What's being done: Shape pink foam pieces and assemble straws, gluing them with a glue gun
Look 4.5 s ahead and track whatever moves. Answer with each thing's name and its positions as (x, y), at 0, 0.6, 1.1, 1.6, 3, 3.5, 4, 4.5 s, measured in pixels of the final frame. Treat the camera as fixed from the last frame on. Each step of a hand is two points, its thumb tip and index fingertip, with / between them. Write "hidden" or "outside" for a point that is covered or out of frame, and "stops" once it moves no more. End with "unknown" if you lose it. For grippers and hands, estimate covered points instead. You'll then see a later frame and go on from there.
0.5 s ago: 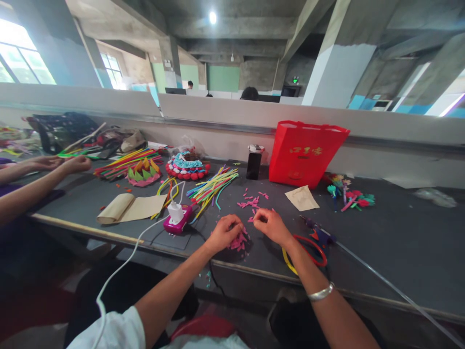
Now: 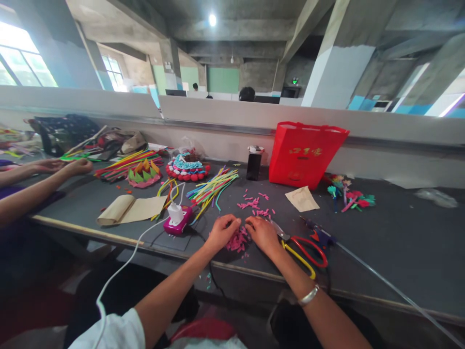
small pink foam piece: hidden hidden hidden hidden (243, 225) (248, 225) (250, 220) (250, 219)
right hand: (247, 226)/(245, 224) (244, 233)/(240, 230) (247, 235)/(245, 237) (248, 230)/(247, 232) (247, 227)/(245, 231) (254, 224)/(254, 228) (253, 221)/(254, 226) (260, 214)/(258, 217)

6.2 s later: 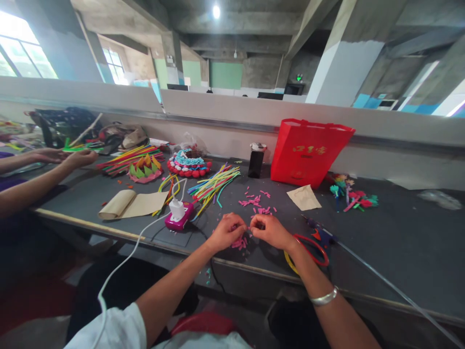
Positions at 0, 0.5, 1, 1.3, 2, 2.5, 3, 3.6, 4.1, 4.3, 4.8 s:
left hand: (246, 226)/(243, 231) (238, 215)/(237, 221) (240, 218)/(239, 224) (245, 220)/(243, 228) (239, 218)/(237, 228) (235, 215)/(233, 223) (235, 216)/(233, 220) (237, 223)/(238, 226) (227, 211)/(225, 217) (229, 218)/(229, 223) (233, 223)/(233, 228)
right hand: (254, 228)/(253, 229) (246, 227)/(242, 225) (249, 220)/(247, 223) (244, 219)/(243, 215) (248, 208)/(249, 211) (255, 209)/(255, 213) (247, 226)/(240, 223) (243, 225)/(242, 227) (252, 220)/(251, 223) (266, 210)/(262, 203) (243, 230)/(241, 233)

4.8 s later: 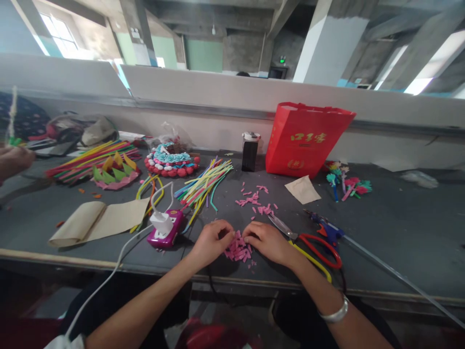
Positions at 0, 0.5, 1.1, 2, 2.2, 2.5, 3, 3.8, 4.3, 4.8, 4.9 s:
left hand: (234, 232)/(233, 238) (240, 240)/(239, 245) (236, 232)/(234, 239) (236, 231)/(232, 238) (235, 232)/(233, 240) (235, 229)/(233, 238) (247, 219)/(248, 222) (233, 210)/(232, 217) (231, 211)/(229, 218) (239, 222)/(240, 223) (240, 224)/(242, 226)
right hand: (246, 238)/(243, 242) (245, 238)/(237, 228) (245, 237)/(241, 229) (253, 249)/(246, 247) (252, 250)/(245, 247) (254, 247)/(251, 252) (256, 219)/(253, 220) (261, 210)/(258, 209) (249, 230)/(245, 229) stops

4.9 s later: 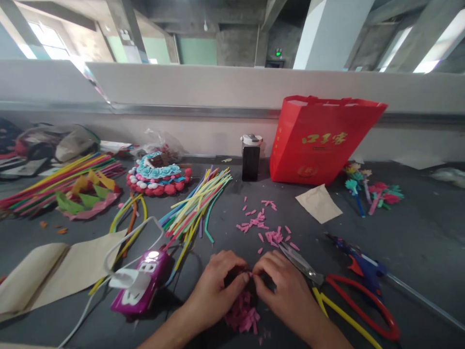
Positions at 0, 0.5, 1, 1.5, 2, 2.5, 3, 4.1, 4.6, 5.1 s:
pile of pink foam pieces: (243, 311) (243, 311) (243, 311) (243, 311) (243, 311) (243, 311) (243, 311) (243, 311) (230, 307) (249, 284)
small pink foam piece: (249, 274) (248, 271) (252, 280) (249, 273) (253, 282) (266, 269) (276, 252) hidden hidden hidden
left hand: (246, 274)/(249, 275) (242, 265)/(242, 278) (247, 277)/(246, 292) (243, 270)/(240, 284) (253, 286)/(250, 297) (243, 275)/(240, 292) outside outside (214, 252)/(218, 252) (226, 273)/(237, 268)
right hand: (261, 276)/(257, 282) (263, 300)/(268, 310) (253, 284)/(254, 284) (262, 311)/(270, 318) (259, 284)/(257, 294) (276, 269)/(276, 277) (284, 259)/(274, 254) (223, 269)/(211, 258) (225, 319)/(214, 290) (256, 293)/(250, 267)

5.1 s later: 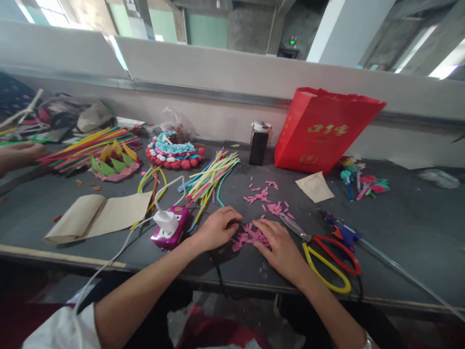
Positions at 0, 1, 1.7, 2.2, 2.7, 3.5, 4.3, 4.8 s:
left hand: (234, 225)/(244, 222) (218, 211)/(226, 214) (217, 212)/(225, 213) (230, 219)/(233, 219) (247, 247)/(246, 246) (247, 232)/(248, 234) (249, 235)/(255, 235) (249, 243)/(250, 250)
right hand: (257, 240)/(253, 223) (210, 282)/(211, 254) (225, 264)/(223, 242) (245, 278)/(239, 255) (238, 297)/(232, 271) (290, 296)/(279, 280) (264, 234)/(258, 235) (257, 244)/(249, 239)

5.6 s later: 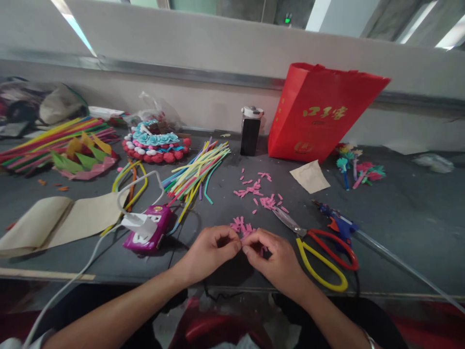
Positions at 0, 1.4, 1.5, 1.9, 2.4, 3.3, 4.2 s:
small pink foam piece: (241, 242) (219, 204) stops
right hand: (247, 249)/(243, 253) (258, 237)/(254, 239) (257, 238)/(253, 241) (253, 243)/(248, 242) (261, 237)/(259, 241) (261, 235)/(258, 239) (254, 247)/(252, 251)

